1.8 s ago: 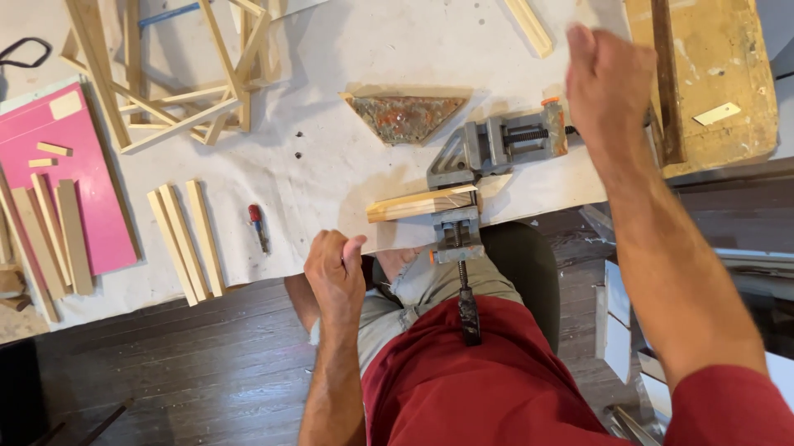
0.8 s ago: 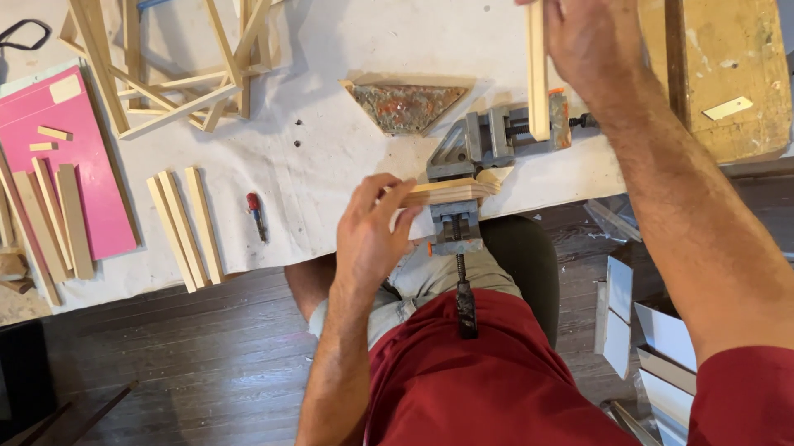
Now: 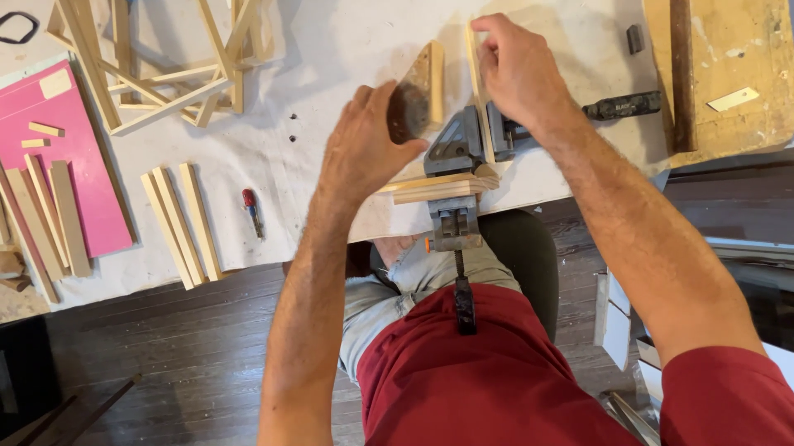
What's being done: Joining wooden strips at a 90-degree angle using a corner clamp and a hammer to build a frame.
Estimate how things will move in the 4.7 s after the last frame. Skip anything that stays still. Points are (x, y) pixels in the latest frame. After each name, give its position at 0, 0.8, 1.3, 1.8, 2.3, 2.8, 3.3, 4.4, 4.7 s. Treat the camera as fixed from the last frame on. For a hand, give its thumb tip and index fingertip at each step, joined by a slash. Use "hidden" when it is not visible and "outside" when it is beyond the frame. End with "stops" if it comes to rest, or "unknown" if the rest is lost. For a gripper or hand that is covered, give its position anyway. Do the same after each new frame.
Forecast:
grey metal corner clamp: (474, 146) (474, 146) (474, 146) (474, 146) (474, 146) (504, 158) (495, 152) stops
paint-spattered triangular block: (416, 99) (469, 125) (446, 142) (434, 153) (457, 136) (468, 126) stops
thin wooden strip: (424, 182) (424, 182) (424, 182) (426, 181) (433, 183) (455, 192) (447, 196) hidden hidden
thick mitred pine block: (444, 190) (444, 190) (444, 190) (444, 190) (444, 190) (465, 199) (457, 201) (480, 194) (481, 191)
left hand: (427, 147)/(395, 89) (482, 163)/(451, 95) (428, 211)/(402, 133) (374, 187)/(382, 183) (442, 156)/(403, 105) (492, 163)/(445, 117) (490, 162)/(438, 115) stops
right hand: (479, 53)/(472, 29) (476, 65)/(478, 37) (457, 127)/(449, 96) (454, 171)/(431, 128) (490, 258)/(495, 254) (513, 290)/(516, 263) (485, 193)/(482, 175) (526, 281)/(510, 305) (521, 281)/(502, 298)

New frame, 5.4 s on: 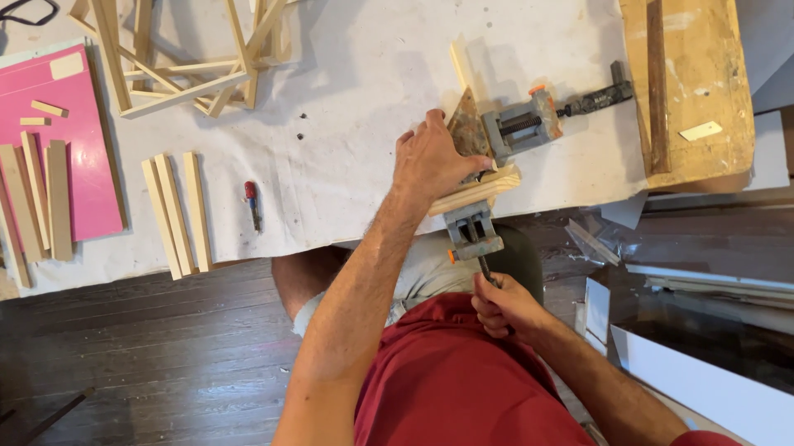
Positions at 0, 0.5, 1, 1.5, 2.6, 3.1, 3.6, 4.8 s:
grey metal corner clamp: (494, 146) (488, 160) (479, 154) (475, 158) (483, 173) (487, 176) (491, 151) (479, 155)
paint-spattered triangular block: (468, 131) (461, 143) (449, 141) (437, 162) (437, 162) (464, 152) (452, 154) (430, 143)
thin wooden strip: (473, 97) (477, 98) (466, 95) (459, 91) (459, 111) (477, 112) (473, 95) (438, 108)
thin wooden strip: hidden hidden (426, 199) (412, 212) (412, 212) (411, 207) (411, 201) hidden
thick mitred pine block: (475, 192) (454, 204) (448, 203) (442, 211) (442, 211) (451, 218) (464, 194) (473, 205)
left hand: (491, 167)/(442, 120) (478, 190)/(453, 133) (459, 174)/(443, 138) (466, 53)/(462, 52) (465, 75)/(461, 83) (488, 169)/(466, 150) (483, 139)/(461, 139) (395, 217)/(419, 199)
right hand: (476, 271)/(485, 298) (471, 285)/(469, 270) (580, 141)/(577, 112) (574, 145)/(574, 117) (579, 165)/(577, 139) (565, 160)/(588, 149) (561, 133)/(581, 112) (492, 291)/(503, 306)

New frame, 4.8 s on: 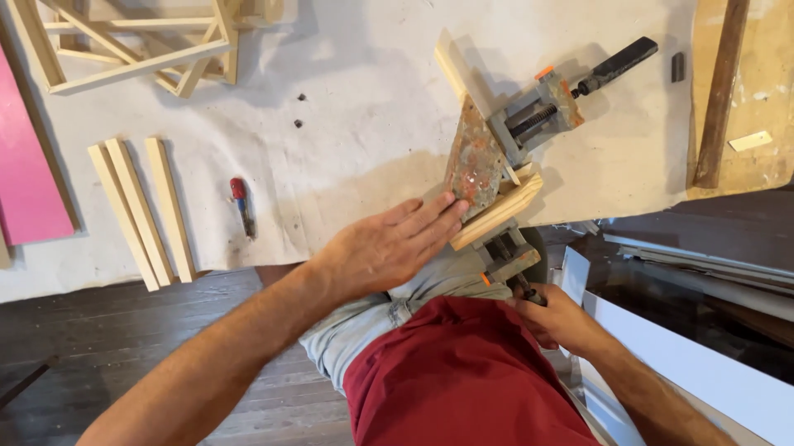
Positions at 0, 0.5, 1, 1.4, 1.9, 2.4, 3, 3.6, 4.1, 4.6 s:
grey metal corner clamp: (509, 155) (505, 137) (508, 134) (522, 136) (523, 140) (522, 144) (524, 149) (518, 146) (526, 149) (529, 150)
paint-spattered triangular block: (475, 161) (471, 151) (475, 154) (489, 156) (496, 159) (486, 155) (499, 153) (485, 152) (493, 154) (498, 154)
thin wooden strip: (476, 105) (464, 100) (468, 97) (481, 103) (484, 106) (487, 108) (509, 114) stops
thick mitred pine block: (499, 212) (505, 199) (509, 196) (509, 202) (486, 216) (480, 212) (469, 212) (462, 210) (470, 211) (477, 212)
left hand: (425, 243)/(454, 223) (436, 240)/(461, 214) (439, 231)/(467, 219) (450, 233)/(476, 215) (450, 236)/(479, 218) (426, 256)/(476, 218) (466, 245)/(493, 213) (477, 258)/(479, 214) (482, 250)/(487, 214) (474, 244)/(489, 216)
right hand: (509, 301)/(519, 315) (533, 272)/(548, 269) (533, 275)/(554, 271) (476, 255)/(537, 172) (522, 183)/(551, 168) (583, 253)/(576, 242) (540, 300)/(534, 278) (550, 300)/(533, 292) (546, 292)/(526, 301) (565, 264)/(553, 253)

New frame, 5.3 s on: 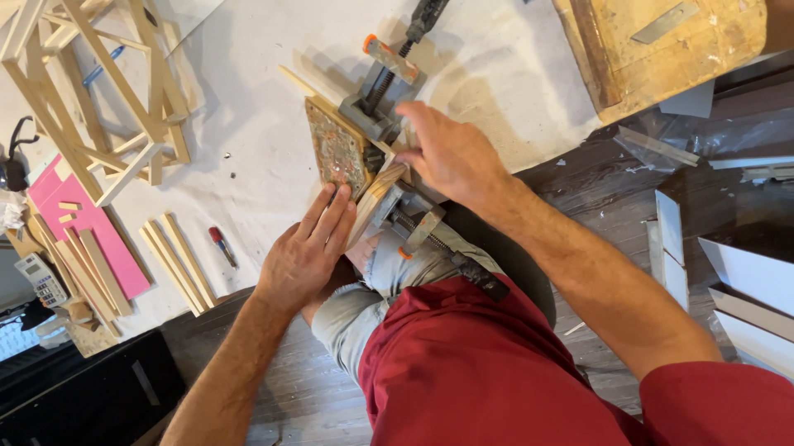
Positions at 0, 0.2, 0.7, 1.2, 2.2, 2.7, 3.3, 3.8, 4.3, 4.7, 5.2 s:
grey metal corner clamp: (375, 134) (383, 131) (389, 129) (412, 119) (464, 230) (394, 145) (381, 138) stops
paint-spattered triangular block: (337, 149) (342, 140) (347, 142) (353, 135) (436, 206) (351, 139) stops
thin wooden strip: (333, 111) (340, 104) (357, 88) (374, 72) (470, 174) (359, 99) (342, 96) stops
thin wooden strip: hidden hidden (264, 220) (306, 199) (264, 227) (242, 243) (236, 237) stops
thick mitred pine block: (376, 201) (368, 196) (292, 219) (313, 205) (335, 257) (246, 251) (240, 246) stops
small dark nail: (232, 175) (232, 175) (232, 175) (232, 175) (232, 175) (232, 175) (232, 175) (225, 185) (385, 277) (371, 286) (375, 279)
left hand: (340, 234)/(352, 205) (331, 225)/(349, 199) (374, 263)/(360, 259) (405, 257)/(410, 263) (373, 312)/(387, 305) (390, 277)/(389, 276) (227, 195)/(222, 190) (228, 183)/(231, 182) (364, 278)/(371, 277) (350, 291)/(354, 294) (356, 276)/(356, 279)
right hand: (400, 157)/(398, 114) (418, 151)/(414, 108) (399, 173)/(363, 130) (402, 158)/(352, 123) (515, 251)/(535, 250) (454, 129)/(478, 91) (486, 145)/(522, 167) (455, 123)/(469, 104) (394, 277)/(390, 270) (382, 282)/(382, 281) (384, 263)/(378, 245)

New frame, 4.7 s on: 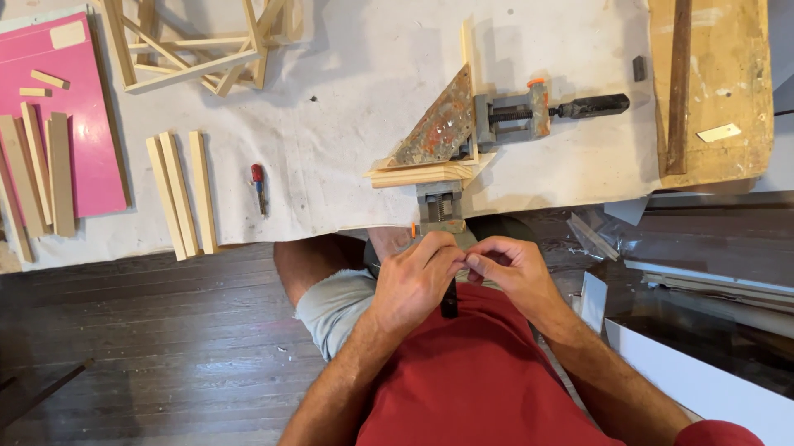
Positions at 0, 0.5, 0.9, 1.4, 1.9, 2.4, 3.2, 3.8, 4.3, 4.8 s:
wooden-handled hammer: (679, 79) (679, 79) (679, 79) (679, 79) (679, 79) (679, 79) (679, 79) (679, 79) (679, 79) (720, 55)
small dark nail: (465, 259) (466, 254) (467, 251) (468, 246) (485, 254) hidden hidden hidden hidden hidden
left hand: (461, 254)/(456, 260) (455, 245)/(455, 248) (442, 237)/(443, 238) (462, 243)/(462, 245) (478, 253)/(479, 252) (460, 164)/(461, 169) (467, 157)/(468, 161) (464, 152)/(467, 158) (463, 158)/(466, 161) (465, 160)/(470, 161)
right hand: (465, 260)/(461, 261) (474, 243)/(467, 226) (484, 190)/(475, 159) (479, 250)/(475, 248) (484, 255)/(483, 255) (522, 192)/(524, 195) (527, 185)/(529, 181) (528, 185)/(531, 182) (600, 147)/(597, 149) (705, 74)/(726, 70)

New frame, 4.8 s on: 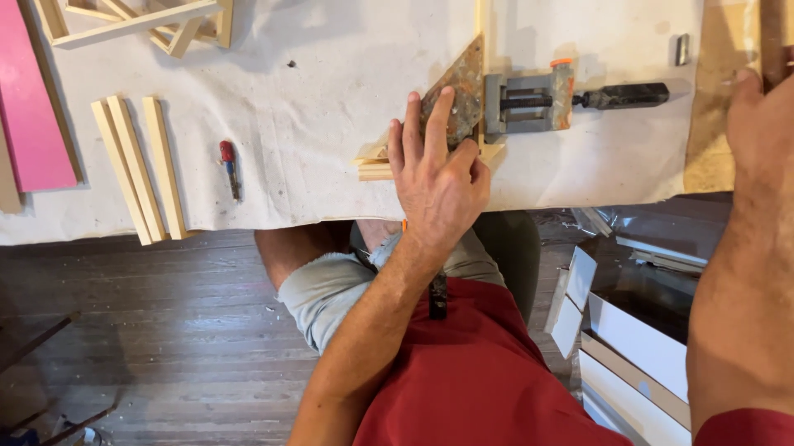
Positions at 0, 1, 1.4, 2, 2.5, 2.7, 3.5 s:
wooden-handled hammer: (773, 43) (564, 225) (552, 224) (541, 218) (534, 220) (567, 212) (544, 218)
left hand: (464, 159)/(469, 161) (466, 162)/(466, 165) (467, 162)/(467, 166) (466, 161)/(468, 162) (468, 165)/(467, 161) (465, 162)/(465, 166) (445, 153)/(430, 82)
right hand: (748, 63)/(774, 60) (579, 298)/(590, 246) (569, 297)/(579, 245) (564, 292)/(571, 241) (557, 290)/(561, 239) (579, 294)/(595, 240) (568, 297)/(567, 242)

